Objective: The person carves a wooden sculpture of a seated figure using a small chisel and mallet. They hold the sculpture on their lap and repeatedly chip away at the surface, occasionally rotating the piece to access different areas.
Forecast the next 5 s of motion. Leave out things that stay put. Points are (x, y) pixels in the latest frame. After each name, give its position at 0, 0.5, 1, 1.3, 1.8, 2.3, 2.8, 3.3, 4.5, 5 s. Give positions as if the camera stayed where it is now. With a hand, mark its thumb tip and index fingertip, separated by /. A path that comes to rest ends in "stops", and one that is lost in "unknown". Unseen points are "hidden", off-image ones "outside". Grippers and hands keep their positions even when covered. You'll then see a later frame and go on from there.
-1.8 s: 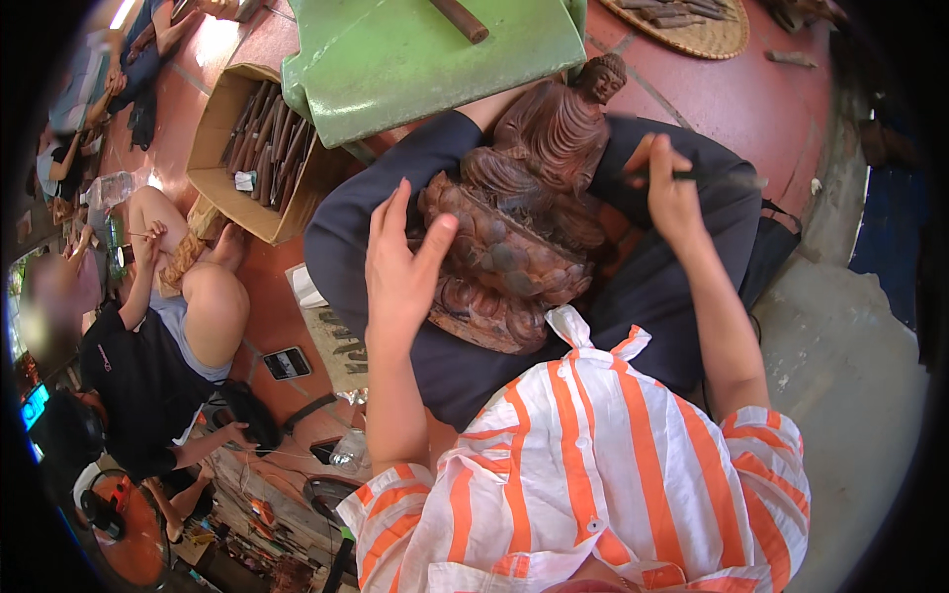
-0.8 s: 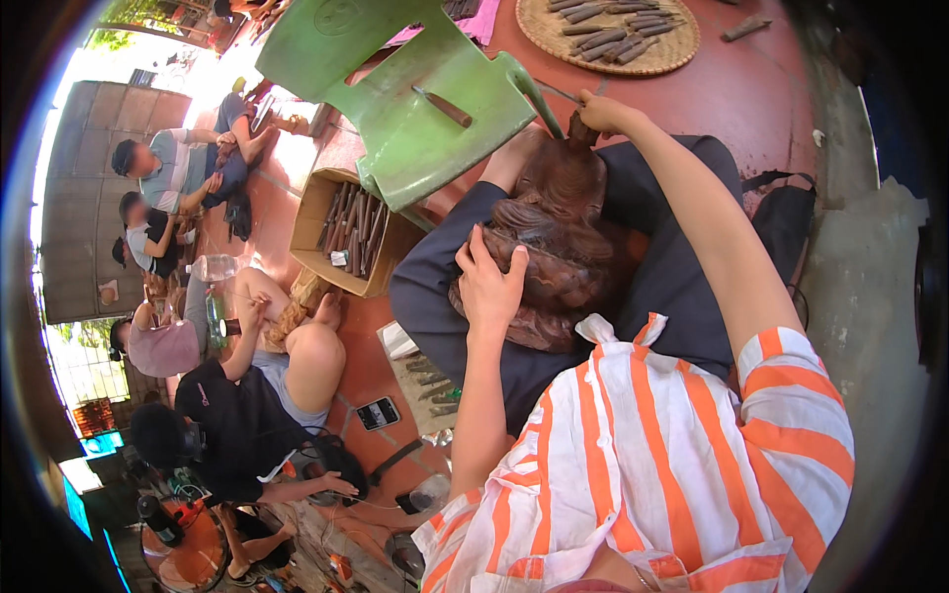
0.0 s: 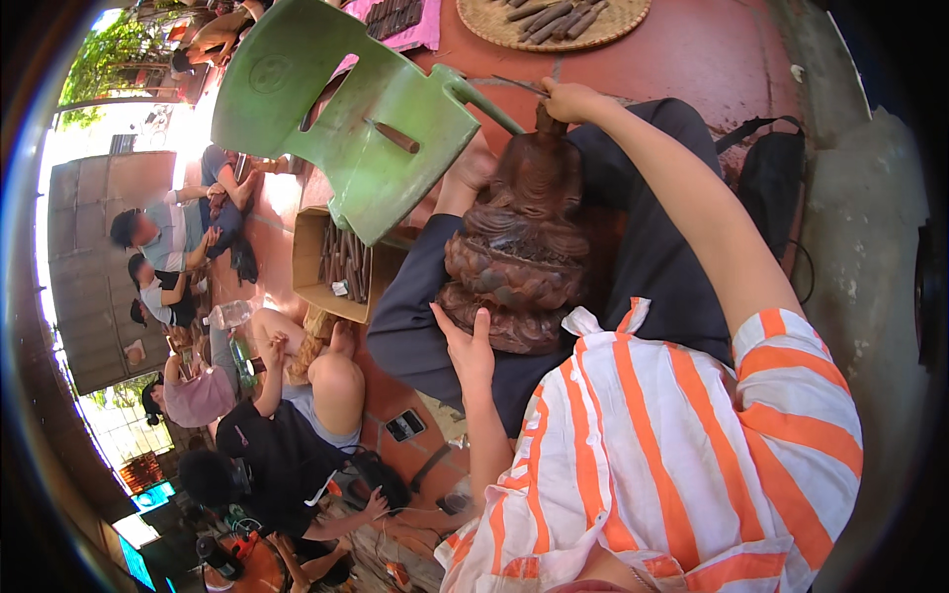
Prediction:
dark wooden Buddha sculpture: (523, 237) (545, 236) (546, 240) (544, 237) (547, 239) (541, 241) (529, 241) (519, 243) (540, 241) (540, 239)
long flat metal chisel: (526, 86) (624, 95) (635, 35) (643, 104) (618, 113) (629, 125) (630, 133) (579, 178) (534, 189) (502, 149)
left hand: (485, 310)/(431, 304) (467, 278)/(435, 258) (438, 263)/(446, 253) (456, 220)/(487, 209) (456, 226)/(489, 211) (429, 220)/(466, 202) (447, 239)/(421, 239) (455, 208)/(442, 193) (474, 194)/(473, 180) (475, 192)/(475, 179)
right hand: (543, 102)/(546, 91) (633, 107)/(643, 101) (635, 67)/(635, 83) (640, 106)/(647, 95) (657, 155)/(640, 117) (662, 165)/(648, 126) (640, 142)/(631, 122) (582, 150)/(561, 142) (527, 210)/(520, 205) (509, 199)/(506, 192)

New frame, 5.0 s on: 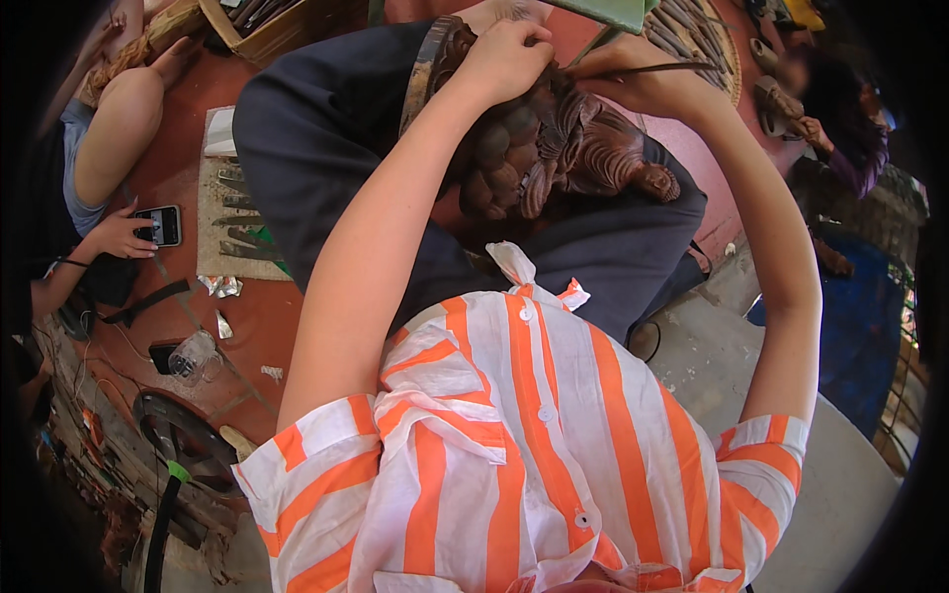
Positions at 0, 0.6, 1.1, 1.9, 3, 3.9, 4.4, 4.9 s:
long flat metal chisel: (641, 70) (618, 111) (618, 109) (646, 96) (644, 97) (617, 107) (604, 112) (598, 98)

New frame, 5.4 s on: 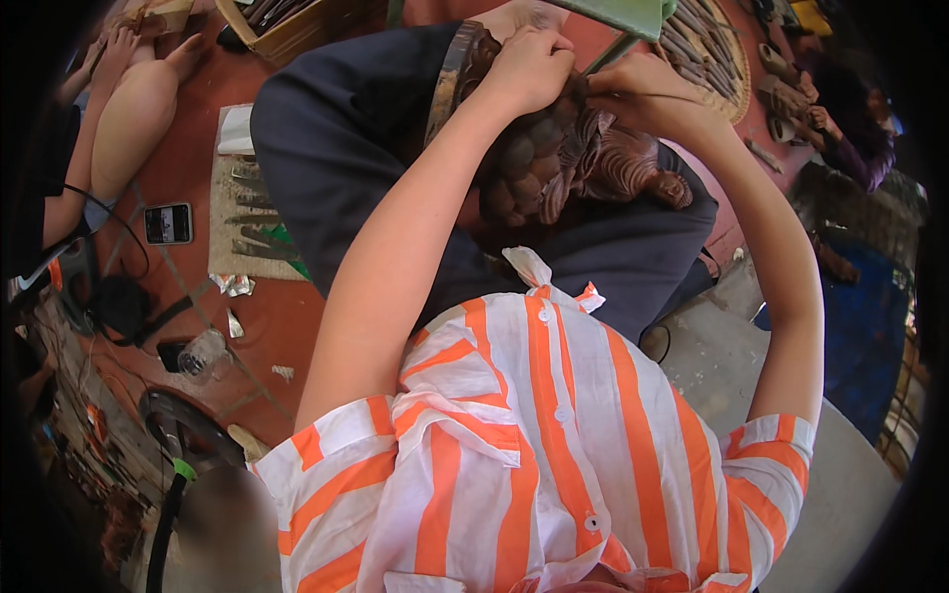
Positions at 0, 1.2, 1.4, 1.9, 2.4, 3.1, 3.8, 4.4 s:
long flat metal chisel: (641, 95) (628, 106) (696, 84) (651, 92) (663, 63) (676, 65) (678, 71) (708, 183)
right hand: (599, 103)/(594, 96) (591, 105)/(589, 92) (625, 86)/(623, 77) (594, 106)/(592, 92) (603, 95)/(603, 85) (609, 88)/(607, 76) (606, 89)/(607, 78) (659, 161)/(651, 157)

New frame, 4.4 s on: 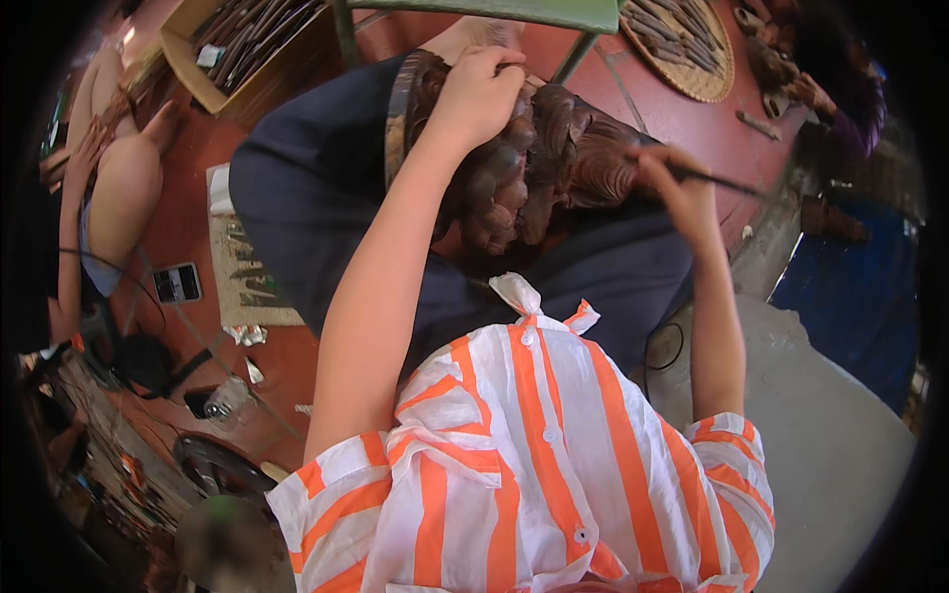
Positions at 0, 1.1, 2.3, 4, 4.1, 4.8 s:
long flat metal chisel: (697, 175) (567, 89) (567, 76) (580, 58) (583, 58) (722, 224)
right hand: (641, 160)/(633, 156) (554, 111)/(553, 101) (550, 109)/(547, 96) (549, 97)/(555, 90) (552, 91)/(558, 87) (670, 195)/(667, 206)

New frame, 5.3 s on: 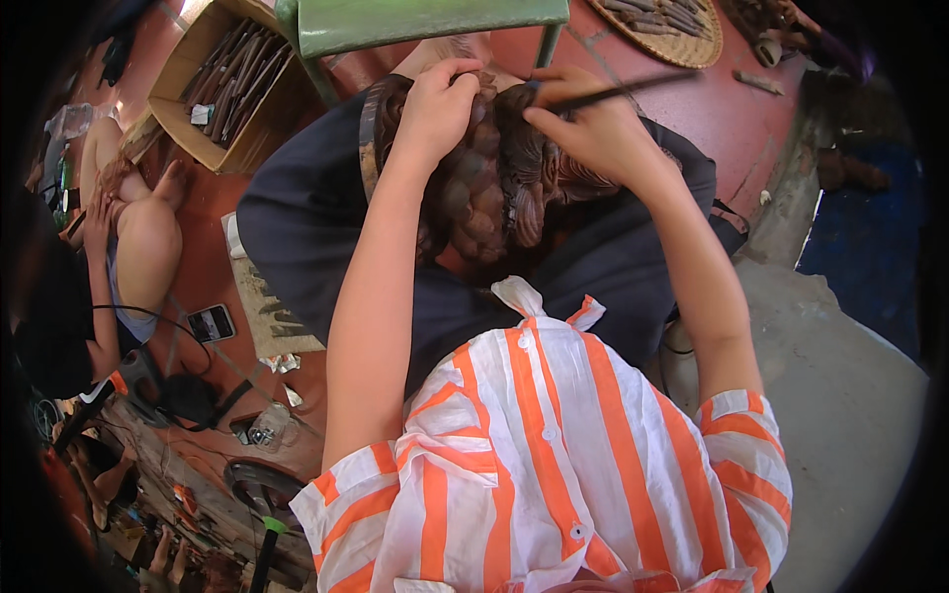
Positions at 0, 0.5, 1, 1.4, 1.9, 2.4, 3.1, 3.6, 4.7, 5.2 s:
long flat metal chisel: (615, 92) (545, 46) (525, 53) (541, 38) (717, 104) (675, 233) (634, 181) (649, 205) (558, 79) (568, 44)
left hand: (468, 80)/(480, 70) (480, 69)/(485, 60) (480, 66)/(481, 59) (479, 69)/(480, 60) (471, 80)/(479, 65) (455, 91)/(470, 74) (446, 90)/(464, 71) (447, 90)/(465, 72) (465, 77)/(473, 67) (474, 75)/(478, 64)
right hand: (538, 115)/(546, 103) (513, 92)/(524, 80) (510, 101)/(529, 86) (522, 92)/(525, 83) (638, 103)/(635, 104) (613, 216)/(605, 209) (625, 200)/(625, 143) (622, 190)/(605, 184) (534, 121)/(523, 109) (534, 92)/(526, 85)

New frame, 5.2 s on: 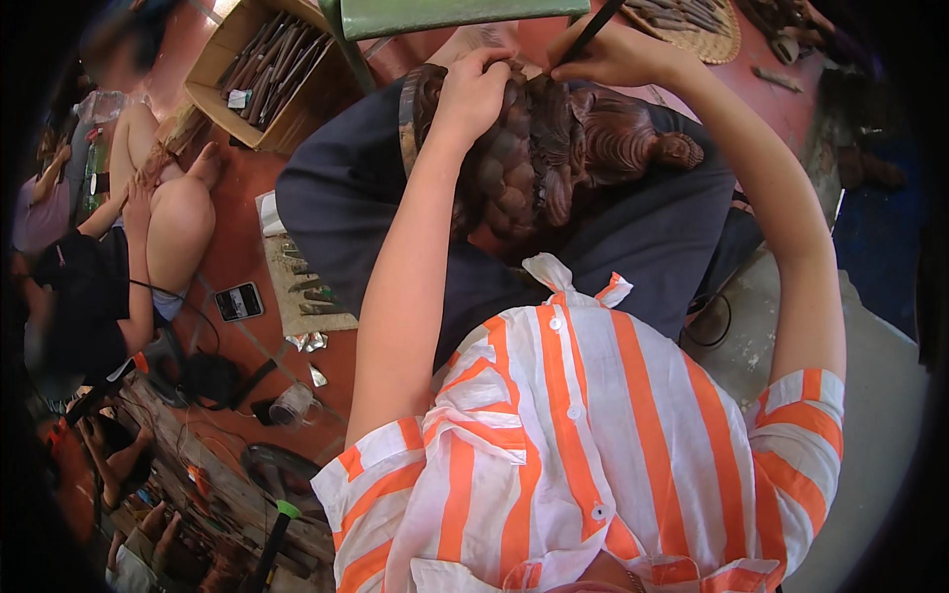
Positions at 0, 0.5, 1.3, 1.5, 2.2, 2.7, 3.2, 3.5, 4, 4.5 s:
long flat metal chisel: (589, 33) (636, 52) (637, 51) (615, 78) (668, 144) (615, 67) (616, 21) (610, 40) (632, 45) (654, 72)
right hand: (559, 77)/(551, 70) (565, 72)/(565, 68) (568, 77)/(567, 70) (556, 95)/(554, 82) (609, 118)/(608, 113) (562, 81)/(563, 72) (561, 72)/(562, 64) (559, 84)/(552, 69) (565, 76)/(564, 67) (575, 75)/(577, 78)

